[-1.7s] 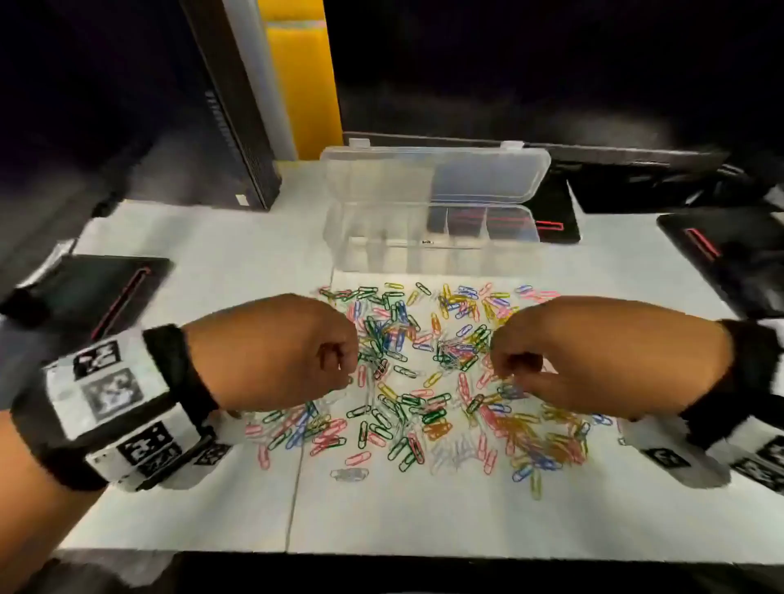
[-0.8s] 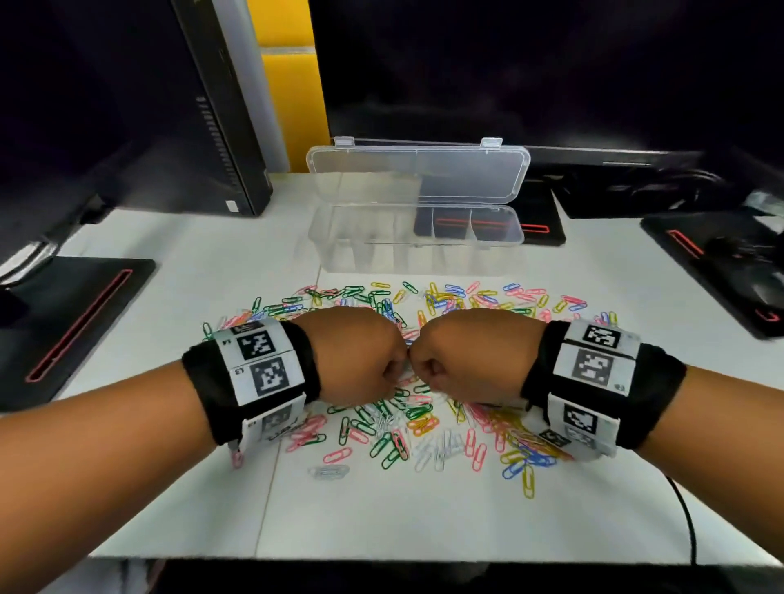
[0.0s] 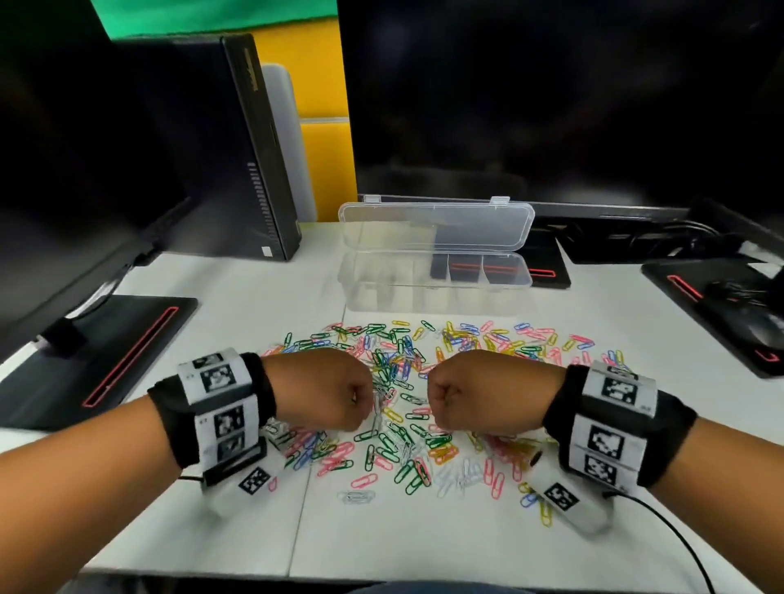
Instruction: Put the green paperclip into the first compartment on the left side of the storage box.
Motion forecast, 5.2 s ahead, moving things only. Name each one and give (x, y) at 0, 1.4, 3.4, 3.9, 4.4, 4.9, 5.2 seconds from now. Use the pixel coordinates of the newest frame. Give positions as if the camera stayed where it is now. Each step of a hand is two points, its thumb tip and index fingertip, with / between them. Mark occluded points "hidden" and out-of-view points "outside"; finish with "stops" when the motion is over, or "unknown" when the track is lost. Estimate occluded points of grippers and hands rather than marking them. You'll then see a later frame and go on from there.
bunch of green paperclips: hidden hidden (433, 272) (385, 251) (362, 298) stops
left hand: (358, 416)/(352, 417) (368, 413)/(364, 398) (349, 429)/(357, 431) (371, 338)/(354, 355) (357, 235)/(363, 236) (364, 504)/(370, 484) (355, 466)/(365, 463)
right hand: (439, 411)/(440, 417) (430, 378)/(423, 374) (412, 260)/(405, 261) (359, 225)/(365, 242) (407, 306)/(408, 313) (443, 421)/(447, 431) (446, 421)/(457, 425)

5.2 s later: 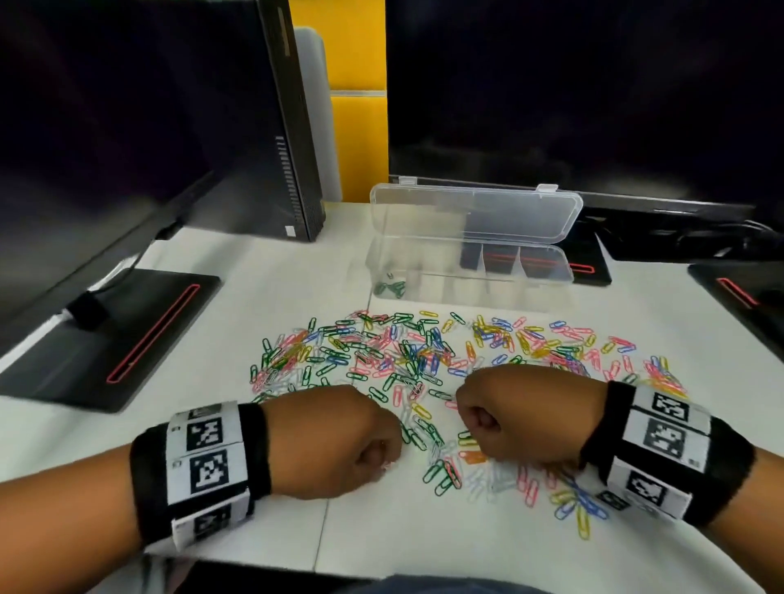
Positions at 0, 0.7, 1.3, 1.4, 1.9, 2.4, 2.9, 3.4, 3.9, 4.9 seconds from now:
left hand: (384, 463)/(394, 461) (444, 469)/(408, 455) (390, 417)/(414, 407) (385, 425)/(403, 428) (414, 507)/(406, 503) (379, 366)/(379, 379) (409, 432)/(404, 421) (365, 383)/(377, 360) (416, 436)/(428, 433) (379, 394)/(360, 385)
right hand: (480, 422)/(491, 428) (462, 420)/(464, 426) (487, 410)/(475, 432) (476, 435)/(478, 452) (455, 442)/(445, 443) (466, 415)/(465, 408) (428, 426)/(427, 421) (445, 417)/(435, 426) (465, 386)/(453, 385) (455, 403)/(459, 409)

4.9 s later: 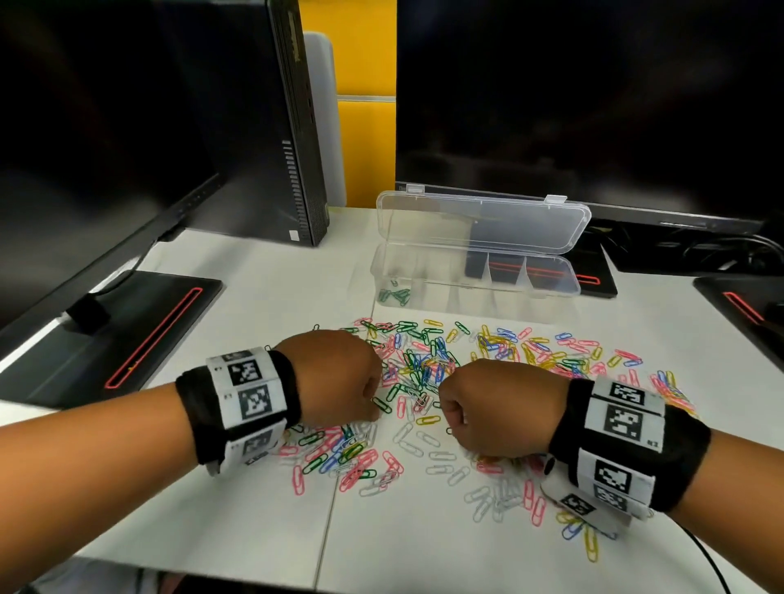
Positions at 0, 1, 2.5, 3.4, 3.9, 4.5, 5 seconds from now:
left hand: (383, 405)/(364, 396) (372, 398)/(371, 402) (388, 403)/(379, 402) (403, 246)/(397, 256) (367, 323)/(378, 334) (334, 375)/(334, 382) (366, 380)/(360, 389)
right hand: (460, 416)/(464, 422) (465, 427)/(461, 436) (404, 288)/(400, 287) (413, 395)/(389, 386) (416, 376)/(416, 371) (406, 385)/(380, 395) (408, 391)/(402, 391)

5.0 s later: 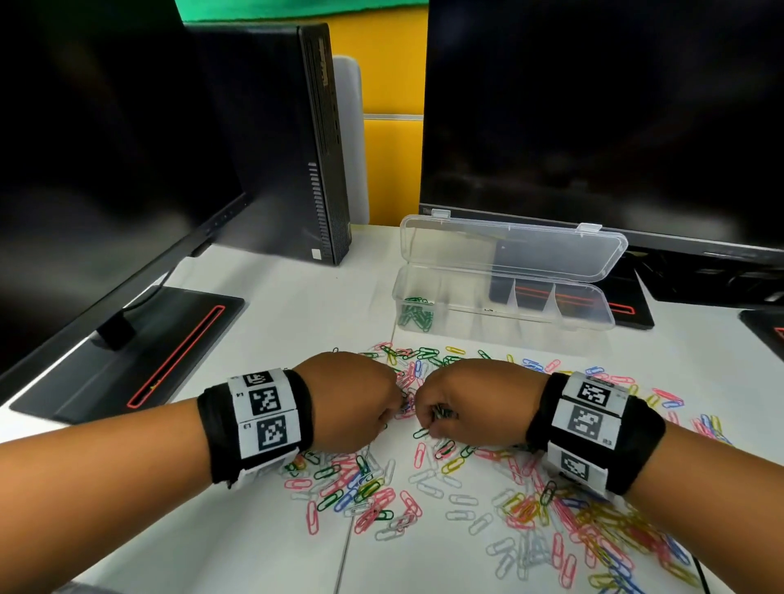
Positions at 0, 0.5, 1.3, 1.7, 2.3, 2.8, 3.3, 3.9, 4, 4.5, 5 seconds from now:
green paperclip: (443, 449) (445, 452) (448, 456) (448, 456) (448, 456) (457, 442) (467, 428) hidden hidden hidden hidden
left hand: (385, 411)/(378, 421) (398, 408)/(407, 402) (398, 418)/(409, 426) (423, 431)/(418, 431) (443, 411)/(442, 425) (433, 435)/(440, 434) (449, 410)/(431, 410) (419, 273)/(427, 268) (408, 309)/(418, 306) (301, 432)/(315, 429) (319, 470)/(323, 463)
right hand: (428, 426)/(422, 425) (445, 453)/(448, 439) (450, 469)/(447, 447) (446, 456)/(444, 452) (464, 442)/(461, 435) (484, 453)/(482, 461) (488, 322)/(473, 312) (451, 316)/(436, 312) (482, 374)/(470, 383) (544, 490)/(533, 490) (657, 413)/(629, 404)

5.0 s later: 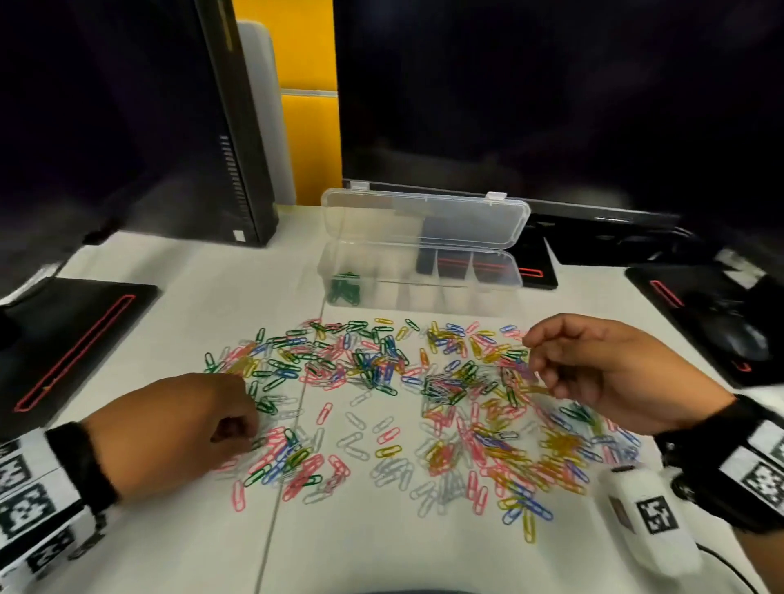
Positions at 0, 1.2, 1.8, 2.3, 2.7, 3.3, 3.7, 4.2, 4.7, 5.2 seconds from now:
green paperclip: hidden hidden hidden hidden hidden hidden (379, 435) (381, 435) (374, 413) hidden
bunch of green paperclips: hidden (228, 443) (236, 449) (241, 451) hidden hidden hidden hidden hidden (271, 457)
left hand: (244, 446)/(249, 440) (244, 497)/(251, 468) (263, 479)/(255, 474) (259, 464)/(254, 465) (276, 434)/(243, 448) (266, 427)/(262, 437) (273, 426)/(286, 428) (283, 425)/(288, 428) (282, 389)/(246, 411) (283, 477)/(291, 471)
right hand: (542, 350)/(525, 348) (615, 489)/(625, 481) (622, 488)/(617, 477) (536, 372)/(511, 347) (296, 442)/(295, 456) (291, 442)/(283, 451) (321, 370)/(318, 370) (392, 425)/(390, 423) (382, 419)/(384, 409) (315, 480)/(365, 454)

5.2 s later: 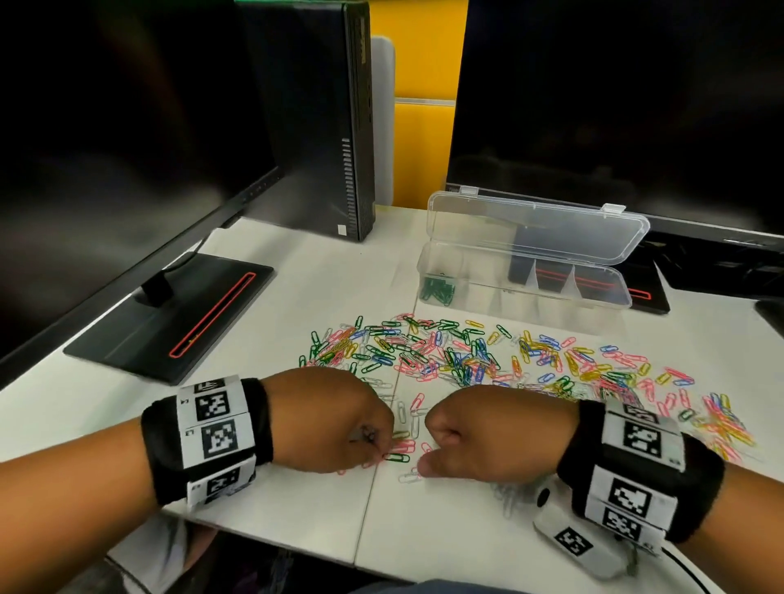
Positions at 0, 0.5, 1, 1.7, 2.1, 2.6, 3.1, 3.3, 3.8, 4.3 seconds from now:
green paperclip: (397, 457) (399, 457) (402, 474) hidden hidden hidden hidden hidden hidden hidden
bunch of green paperclips: hidden hidden hidden (454, 255) (439, 278) hidden hidden hidden hidden hidden
bunch of green paperclips: (369, 434) (375, 436) (392, 349) (411, 252) (439, 273) hidden hidden hidden hidden hidden
left hand: (384, 452)/(388, 449) (390, 456)/(400, 446) (400, 469)/(394, 460) (422, 228)/(423, 232) (443, 211)/(444, 218) (302, 337)/(316, 328) (307, 359)/(319, 349) (311, 360)/(316, 356) (284, 324)/(312, 318) (312, 344)/(324, 316)
right hand: (415, 461)/(465, 446) (398, 418)/(449, 415) (456, 329)/(493, 345) (447, 210)/(450, 230) (456, 198)/(449, 225) (387, 330)/(371, 339) (363, 329)/(363, 335) (369, 327)/(363, 336) (362, 361)/(360, 365) (362, 354)/(373, 348)

